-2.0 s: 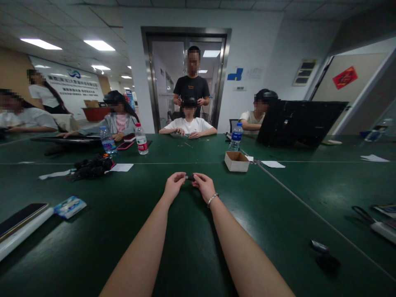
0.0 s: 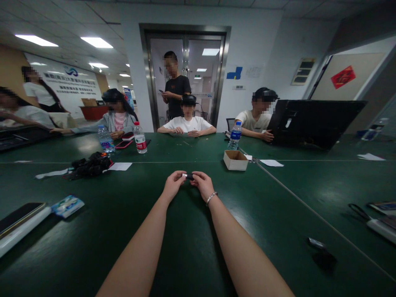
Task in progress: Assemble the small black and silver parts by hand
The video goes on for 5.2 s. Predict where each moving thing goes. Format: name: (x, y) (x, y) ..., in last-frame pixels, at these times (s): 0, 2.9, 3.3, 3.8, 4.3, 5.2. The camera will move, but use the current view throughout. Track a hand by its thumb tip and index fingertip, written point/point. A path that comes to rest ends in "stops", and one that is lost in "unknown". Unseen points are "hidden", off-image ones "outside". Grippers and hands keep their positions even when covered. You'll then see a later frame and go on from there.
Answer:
small black and silver connector: (189, 177) (26, 250) stops
small black and silver connector: (316, 243) (194, 184) (195, 181) (197, 185) (193, 183) (191, 180)
left hand: (187, 176)/(186, 173) (99, 220)/(103, 206) (179, 190)/(180, 179) (192, 184)/(198, 181) (188, 184)/(188, 180) (187, 181)/(189, 178)
right hand: (192, 175)/(193, 173) (194, 186)/(190, 182) (198, 175)/(193, 176) (195, 189)/(195, 185) (193, 186)/(189, 181) (194, 182)/(194, 177)

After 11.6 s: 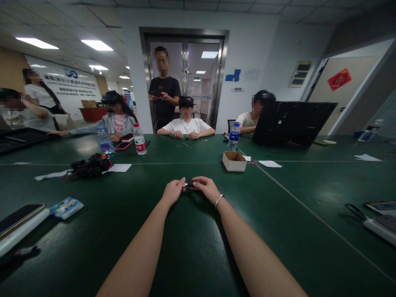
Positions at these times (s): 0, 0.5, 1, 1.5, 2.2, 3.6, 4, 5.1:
small black and silver connector: (25, 251) (25, 251) (25, 251) (25, 251) (25, 251) hidden (64, 228) (185, 192)
small black and silver connector: (189, 184) (189, 183) (190, 182) (190, 182) (190, 182) (303, 222) (302, 222) hidden
right hand: (192, 184)/(192, 180) (193, 184)/(193, 180) (193, 183)/(193, 180) (193, 183)/(193, 180) (192, 186)/(191, 180) (304, 217)/(295, 217) (303, 213)/(295, 217) unknown

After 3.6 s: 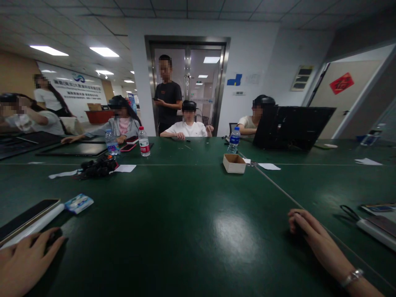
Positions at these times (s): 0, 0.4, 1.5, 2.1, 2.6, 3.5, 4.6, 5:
small black and silver connector: hidden (77, 221) (187, 190) (186, 191) (186, 186) (187, 178) stops

